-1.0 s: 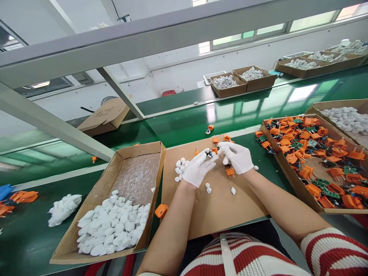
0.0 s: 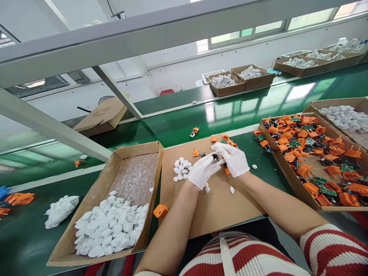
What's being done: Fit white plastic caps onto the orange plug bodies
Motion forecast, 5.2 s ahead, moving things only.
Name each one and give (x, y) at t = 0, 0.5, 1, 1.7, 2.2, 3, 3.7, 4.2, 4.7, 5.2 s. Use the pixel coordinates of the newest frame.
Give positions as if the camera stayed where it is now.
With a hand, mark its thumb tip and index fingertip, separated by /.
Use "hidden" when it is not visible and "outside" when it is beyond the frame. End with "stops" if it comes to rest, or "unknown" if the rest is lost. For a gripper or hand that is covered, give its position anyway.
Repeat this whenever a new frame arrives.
orange plug body with wired circuit board: (215, 157) (215, 159) (208, 158) (207, 160) (207, 162) (211, 152) (209, 153) (210, 156) (210, 158) (209, 160)
white plastic cap: (220, 157) hidden hidden hidden (208, 158) (216, 154) hidden hidden hidden hidden
left hand: (212, 156)/(216, 152) (214, 157)/(217, 152) (207, 154)/(211, 151) (211, 157)/(215, 155) (205, 153)/(209, 155) (214, 157)/(210, 149) (212, 156)/(209, 151) (210, 154)/(211, 152) unknown
right hand: (218, 149)/(213, 147) (214, 151)/(209, 149) (212, 158)/(205, 147) (213, 154)/(208, 152) (210, 159)/(204, 149) (212, 158)/(213, 145) (216, 155)/(210, 147) (215, 155)/(209, 147) (212, 160)/(205, 148) (214, 160)/(207, 148)

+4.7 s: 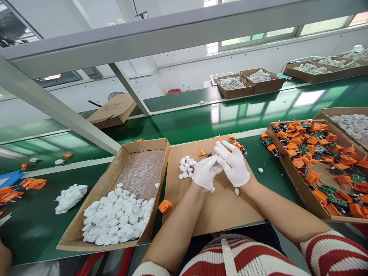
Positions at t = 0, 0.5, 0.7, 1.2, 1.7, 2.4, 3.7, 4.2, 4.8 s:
white plastic cap: hidden hidden (226, 163) hidden hidden (221, 154) hidden (223, 158) (220, 162)
right hand: (219, 160)/(213, 148) (221, 160)/(215, 148) (217, 162)/(219, 143) (216, 162)/(211, 153) (216, 163)/(214, 146) (219, 158)/(218, 146) (219, 159)/(216, 149) (217, 163)/(214, 149) (213, 166)/(212, 147)

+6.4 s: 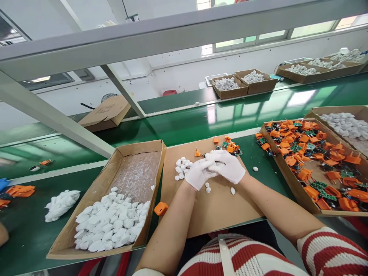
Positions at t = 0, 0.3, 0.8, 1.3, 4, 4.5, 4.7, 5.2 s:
orange plug body with wired circuit board: (198, 153) (198, 153) (198, 153) (198, 153) (198, 153) (198, 153) (198, 153) (205, 151)
left hand: (213, 158)/(213, 160) (207, 151)/(211, 154) (211, 154)/(210, 159) (215, 156)/(212, 154) unknown
right hand: (210, 165)/(205, 160) (206, 166)/(208, 151) (208, 164)/(209, 152) (209, 165)/(210, 149) (210, 161)/(205, 156) (217, 152)/(214, 149) (214, 153)/(214, 151) (218, 150)/(216, 150)

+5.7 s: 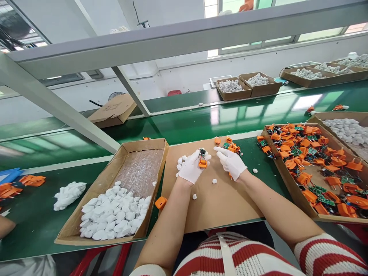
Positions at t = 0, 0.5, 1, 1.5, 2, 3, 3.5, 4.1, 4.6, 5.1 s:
orange plug body with wired circuit board: (202, 163) (210, 156) (215, 153) (211, 155) (213, 157) (209, 162) (208, 162) (208, 162) (210, 162) (212, 162)
white plastic cap: hidden hidden hidden (220, 163) hidden hidden (210, 156) (209, 157) (211, 160) (212, 162)
left hand: (199, 149)/(204, 151) (210, 158)/(209, 153) (207, 156)/(209, 152) (205, 154)/(209, 153) (211, 157)/(215, 153) (207, 159)/(207, 157) (207, 157)/(209, 157) (206, 155)/(211, 156) (207, 157)/(209, 156) (215, 161)/(216, 162)
right hand: (217, 152)/(214, 148) (211, 158)/(210, 156) (221, 154)/(218, 143) (219, 151)/(215, 148) (218, 155)/(212, 147) (210, 168)/(209, 148) (213, 160)/(210, 147) (214, 160)/(218, 143) (214, 166)/(206, 152) (210, 165)/(205, 158)

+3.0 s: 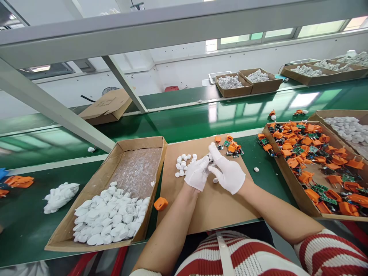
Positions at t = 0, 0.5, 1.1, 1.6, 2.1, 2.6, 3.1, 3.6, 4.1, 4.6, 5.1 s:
white plastic cap: hidden (212, 155) (211, 156) (212, 159) (214, 161) (215, 164) (216, 164) (216, 165) (217, 165) (216, 161) (214, 158)
left hand: (209, 158)/(208, 156) (208, 156)/(211, 156) (207, 154)/(213, 155) (209, 156)/(210, 154) (218, 161)/(217, 161) (215, 161)/(216, 163) (211, 157)/(212, 157) (215, 160)/(212, 161) (215, 160)/(211, 163) (212, 159)/(215, 158) (211, 158)/(216, 155)
right hand: (211, 167)/(211, 146) (215, 159)/(211, 145) (216, 159)/(220, 141) (216, 165)/(208, 151) (211, 165)/(207, 156) (211, 172)/(206, 153) (209, 166)/(211, 148) (211, 167)/(206, 154) (207, 171)/(206, 152) (212, 164)/(209, 150) (214, 161)/(213, 146)

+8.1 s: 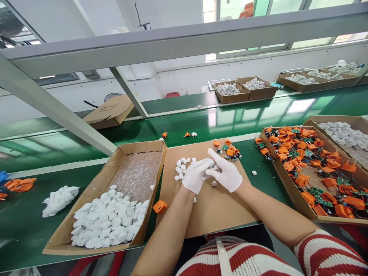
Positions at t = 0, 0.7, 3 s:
right hand: (208, 171)/(209, 151) (206, 172)/(207, 152) (206, 183)/(201, 178)

